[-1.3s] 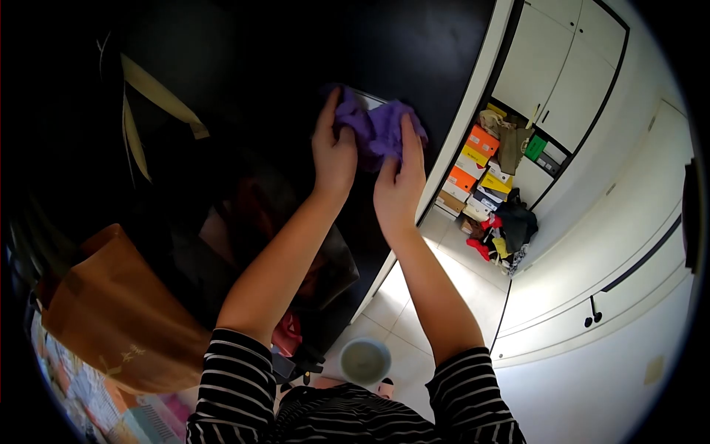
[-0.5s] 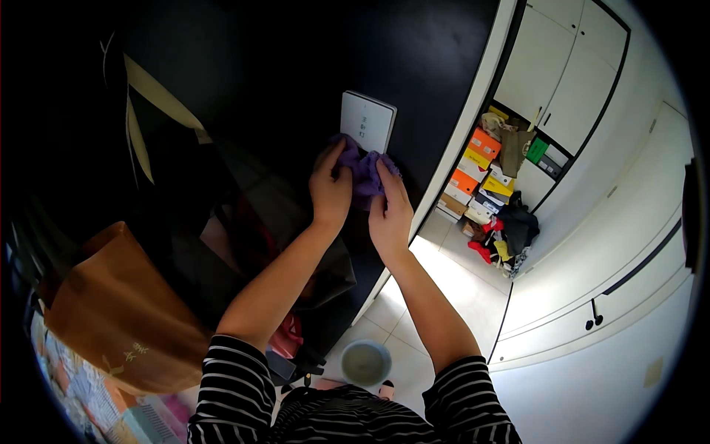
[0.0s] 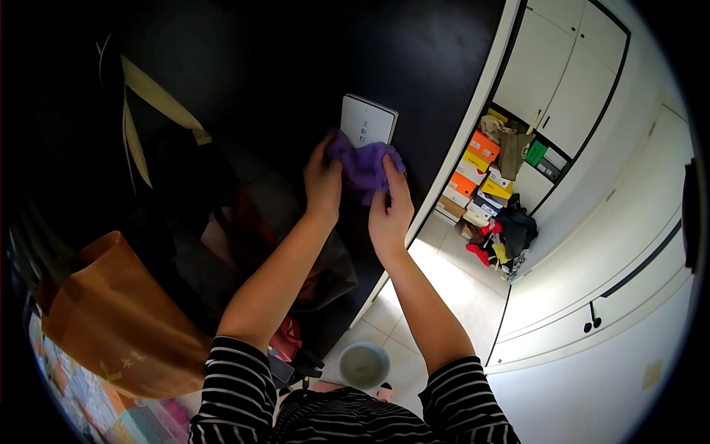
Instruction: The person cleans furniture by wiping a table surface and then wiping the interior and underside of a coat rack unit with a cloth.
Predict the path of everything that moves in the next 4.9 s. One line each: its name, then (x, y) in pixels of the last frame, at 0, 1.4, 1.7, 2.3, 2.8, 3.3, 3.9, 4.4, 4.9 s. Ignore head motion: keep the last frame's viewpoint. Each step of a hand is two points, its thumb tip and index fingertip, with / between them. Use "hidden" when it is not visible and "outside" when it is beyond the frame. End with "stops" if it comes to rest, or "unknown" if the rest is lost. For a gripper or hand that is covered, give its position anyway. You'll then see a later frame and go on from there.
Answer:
purple cloth: (365, 165) (386, 189) (382, 189) (416, 166) (381, 223) (184, 246) hidden hidden hidden
left hand: (339, 161)/(336, 134) (365, 174)/(368, 150) (356, 175)/(358, 154) (417, 191)/(406, 155) (368, 216)/(372, 201) (190, 286)/(138, 215) unknown
right hand: (383, 190)/(386, 159) (399, 218)/(398, 190) (398, 224)/(399, 196) (435, 186)/(432, 152) (400, 220)/(392, 193) (212, 239)/(184, 175) unknown

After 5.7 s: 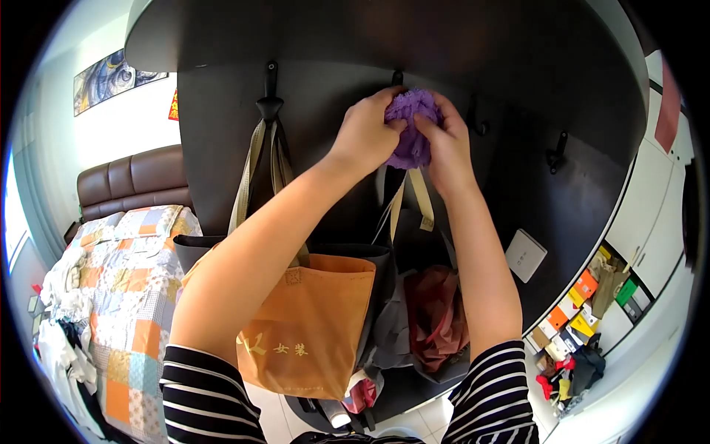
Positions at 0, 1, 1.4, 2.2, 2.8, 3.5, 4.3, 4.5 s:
purple cloth: (410, 127) (272, 127) (275, 126) (275, 109) (262, 128) (338, 136) (403, 145) (459, 150)
left hand: (401, 119)/(401, 91) (260, 105)/(263, 91) (270, 121)/(263, 94) (251, 113)/(263, 74) (238, 139)/(249, 99) (294, 147)/(342, 105) (381, 140)/(391, 106) (445, 146)/(468, 105)
right hand: (418, 113)/(417, 94) (271, 89)/(274, 85) (279, 107)/(281, 89) (300, 107)/(295, 73) (281, 109)/(272, 86) (365, 137)/(350, 102) (420, 145)/(426, 125) (464, 159)/(473, 132)

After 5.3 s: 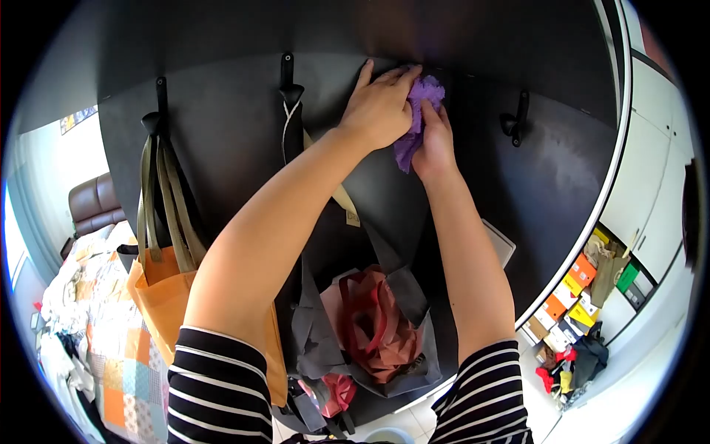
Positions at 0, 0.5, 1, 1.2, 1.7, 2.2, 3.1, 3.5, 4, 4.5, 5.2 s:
purple cloth: (419, 111) (413, 114) (406, 106) (406, 96) (406, 110) (402, 104) (180, 221) (155, 174) (59, 136) (146, 92) (95, 115)
left hand: (399, 99)/(416, 67) (391, 109)/(398, 91) (395, 106)/(395, 97) (394, 106)/(390, 96) (391, 111)/(392, 90) (394, 120)/(398, 96) (111, 251)/(149, 160) (111, 184)/(89, 154) (31, 163)/(39, 122) (122, 91)/(136, 76) (68, 120)/(79, 102)
right hand: (422, 99)/(423, 90) (414, 107)/(420, 95) (410, 86)/(412, 76) (410, 77)/(408, 68) (412, 101)/(419, 83) (412, 101)/(412, 83) (198, 176)/(234, 123) (216, 151)/(222, 114) (154, 51)/(126, 62) (189, 62)/(190, 55) (124, 89)/(125, 73)

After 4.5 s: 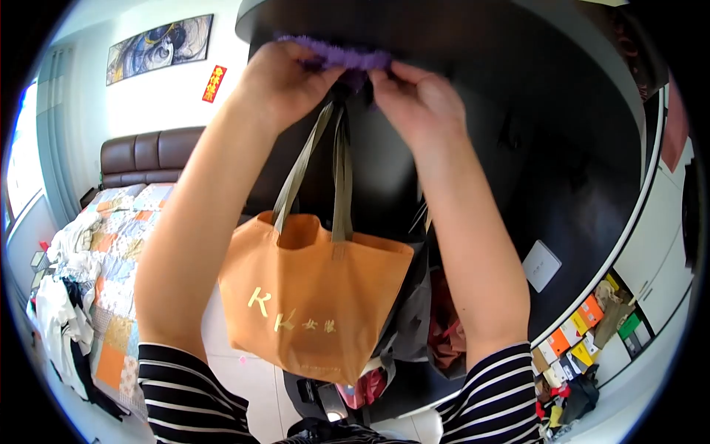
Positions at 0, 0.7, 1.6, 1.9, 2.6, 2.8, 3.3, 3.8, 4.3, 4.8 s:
purple cloth: (339, 58) (269, 51) (387, 67) (406, 65) (445, 83) (427, 81) (599, 132) (510, 105) (592, 141) (464, 91)
left hand: (316, 44)/(331, 38) (224, 41)/(246, 28) (349, 45)/(366, 36) (375, 46)/(394, 38) (410, 58)/(421, 53) (397, 62)/(408, 56) (608, 113)/(618, 117) (479, 72)/(496, 74) (576, 98)/(590, 106) (436, 72)/(435, 65)
right hand: (400, 56)/(390, 47) (326, 44)/(324, 28) (432, 74)/(430, 61) (452, 76)/(452, 63) (489, 93)/(479, 77) (468, 85)/(467, 73) (632, 173)/(614, 137) (552, 115)/(538, 101) (623, 161)/(610, 138) (498, 98)/(497, 90)

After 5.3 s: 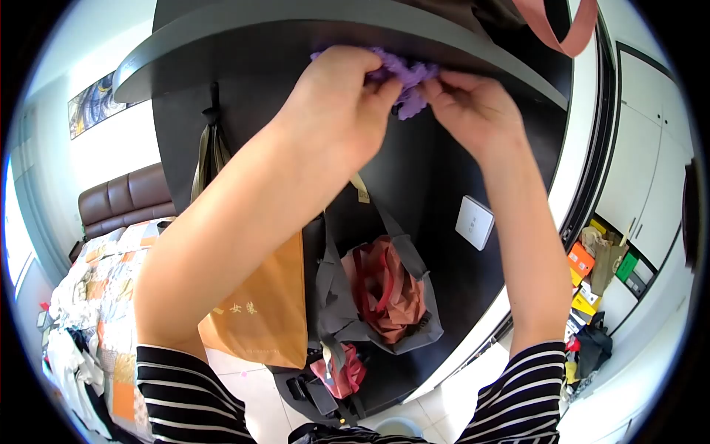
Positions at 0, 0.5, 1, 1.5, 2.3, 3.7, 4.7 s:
purple cloth: (404, 77) (442, 82) (372, 81) (403, 81) (481, 93) (503, 103) (455, 92)
left hand: (374, 56)/(387, 51) (417, 57)/(428, 55) (343, 68)/(339, 62) (390, 67)/(389, 62) (476, 70)/(485, 68) (492, 89)/(496, 80) (441, 84)/(443, 78)
right hand: (439, 69)/(430, 59) (490, 83)/(474, 69) (406, 74)/(408, 64) (429, 77)/(432, 64) (499, 88)/(493, 80) (518, 113)/(512, 113) (480, 89)/(486, 78)

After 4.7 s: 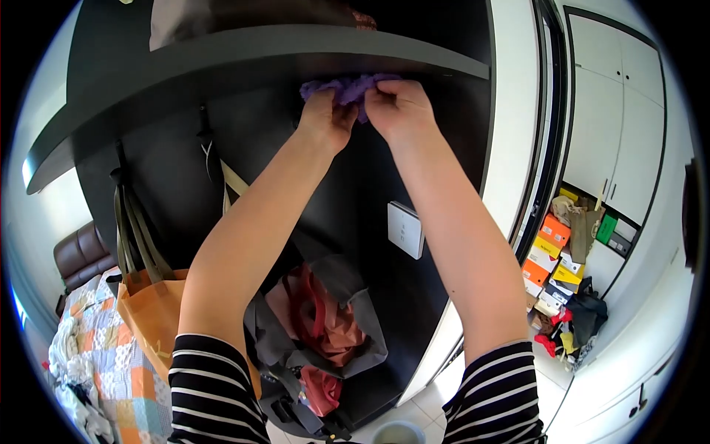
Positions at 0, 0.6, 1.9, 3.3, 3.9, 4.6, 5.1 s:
purple cloth: (351, 91) (316, 88) (157, 134) (73, 178) (38, 207) (112, 138) (185, 319)
left hand: (335, 87)/(338, 78) (326, 80)/(332, 76) (115, 135)/(139, 109) (47, 185)/(61, 161) (29, 199)/(32, 192) (57, 190)/(72, 165) (105, 365)/(127, 257)
right hand: (378, 80)/(385, 66) (340, 77)/(344, 65) (222, 79)/(197, 65) (93, 115)/(82, 116) (37, 190)/(37, 186) (233, 65)/(202, 68) (378, 298)/(336, 113)

